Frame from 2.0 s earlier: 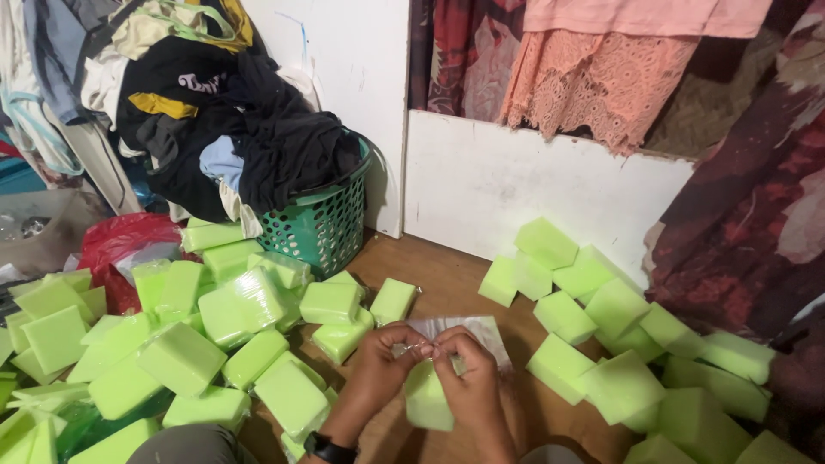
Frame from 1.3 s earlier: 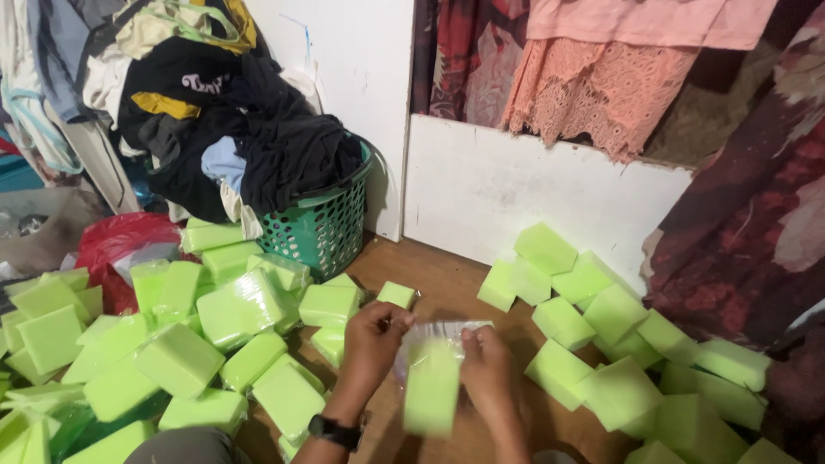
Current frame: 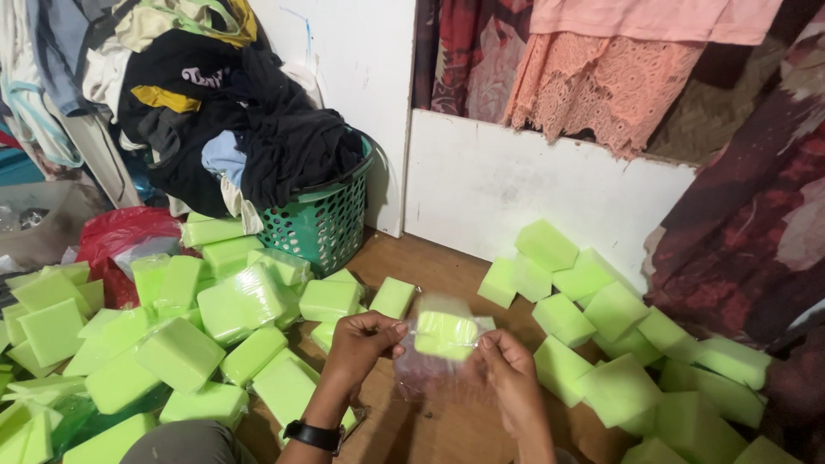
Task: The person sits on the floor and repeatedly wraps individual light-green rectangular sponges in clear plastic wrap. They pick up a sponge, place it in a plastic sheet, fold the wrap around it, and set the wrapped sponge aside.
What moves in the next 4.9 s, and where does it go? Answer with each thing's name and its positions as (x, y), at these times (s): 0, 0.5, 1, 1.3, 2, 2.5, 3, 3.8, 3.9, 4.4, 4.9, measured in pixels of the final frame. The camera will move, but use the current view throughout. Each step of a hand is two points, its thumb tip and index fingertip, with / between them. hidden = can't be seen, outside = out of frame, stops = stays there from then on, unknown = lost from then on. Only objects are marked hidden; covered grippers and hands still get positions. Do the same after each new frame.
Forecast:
light-green sponge in clear plastic: (446, 333) (445, 290) (429, 328) (436, 395) (436, 325) (417, 310) (429, 343) (430, 413) (431, 415) (416, 402) (373, 381)
left hand: (401, 327)/(404, 328) (400, 327)/(403, 328) (420, 334)/(424, 338) (438, 367)/(435, 368) (428, 345)/(425, 349) (437, 362)/(442, 368) (424, 351)/(431, 347) (445, 352)/(445, 347) (439, 351)/(439, 345) (427, 353)/(429, 356) (357, 325)/(357, 326)
right hand: (486, 343)/(480, 350) (486, 346)/(482, 353) (438, 373)/(441, 368) (446, 364)/(451, 363) (433, 363)/(432, 350) (462, 334)/(460, 331) (441, 353)/(437, 349) (451, 336)/(448, 346) (449, 343)/(445, 349) (436, 359)/(438, 354) (423, 353)/(426, 350)

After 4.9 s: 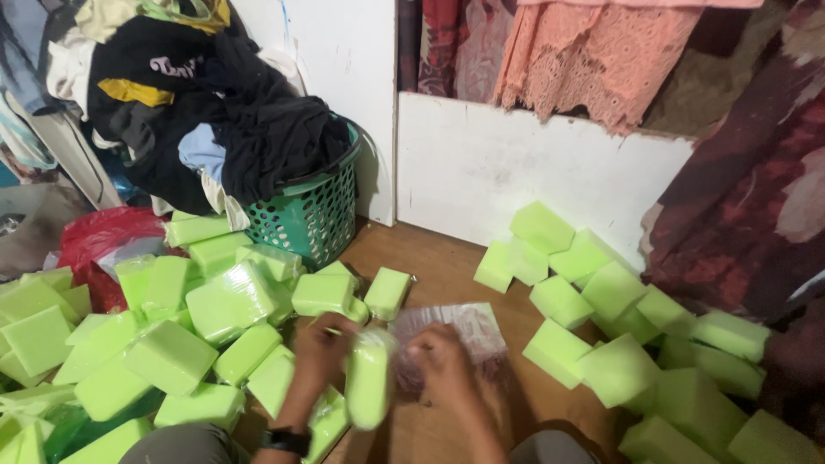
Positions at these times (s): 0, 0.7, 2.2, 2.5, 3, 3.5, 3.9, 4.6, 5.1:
light-green sponge in clear plastic: (369, 380) (182, 265) stops
clear plastic bag: hidden (453, 353) (450, 336) (402, 353) (412, 353) (392, 342) (396, 335) (370, 295) (389, 305)
light-green sponge: (557, 352) (557, 352) (557, 352) (557, 352) (557, 352) (553, 353) (545, 371) (443, 367) (428, 342)
light-green sponge: (619, 370) (619, 370) (619, 370) (619, 370) (619, 370) (619, 370) (625, 409) (611, 423) (611, 423)
left hand: (348, 326)/(348, 326) (317, 313)/(315, 308) (403, 346)/(396, 351) (411, 356)/(397, 358) (389, 350)/(406, 338) (374, 355)/(365, 347) (381, 354)/(373, 339) (353, 325)/(359, 317) (384, 340)/(397, 319)
right hand: (417, 351)/(420, 348) (485, 369)/(489, 362) (494, 341)/(507, 323) (411, 350)/(408, 350) (439, 330)/(438, 331) (564, 371)/(587, 336) (566, 385)/(564, 364) (464, 346)/(466, 321) (438, 353)/(442, 324)

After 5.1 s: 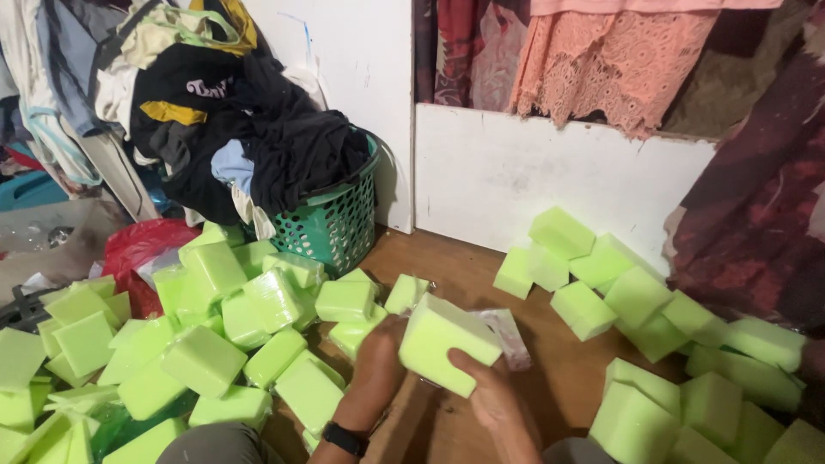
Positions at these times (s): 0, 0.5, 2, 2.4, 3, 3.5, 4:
clear plastic bag: (410, 309) (439, 328) (465, 316) (484, 325) (484, 380) (465, 344) (441, 373)
light-green sponge: (447, 344) (435, 370) (465, 320) (479, 318) (439, 384) (418, 365) (431, 405)
left hand: (404, 341)/(417, 321) (416, 351)/(431, 327) (472, 373)/(466, 364) (511, 424)/(512, 412) (425, 356)/(426, 328) (402, 361)/(394, 321) (430, 405)/(421, 346)
right hand: (457, 356)/(461, 327) (439, 373)/(437, 346) (477, 346)/(485, 332) (516, 404)/(499, 385) (494, 362)/(495, 345) (524, 346)/(523, 340) (470, 350)/(472, 348)

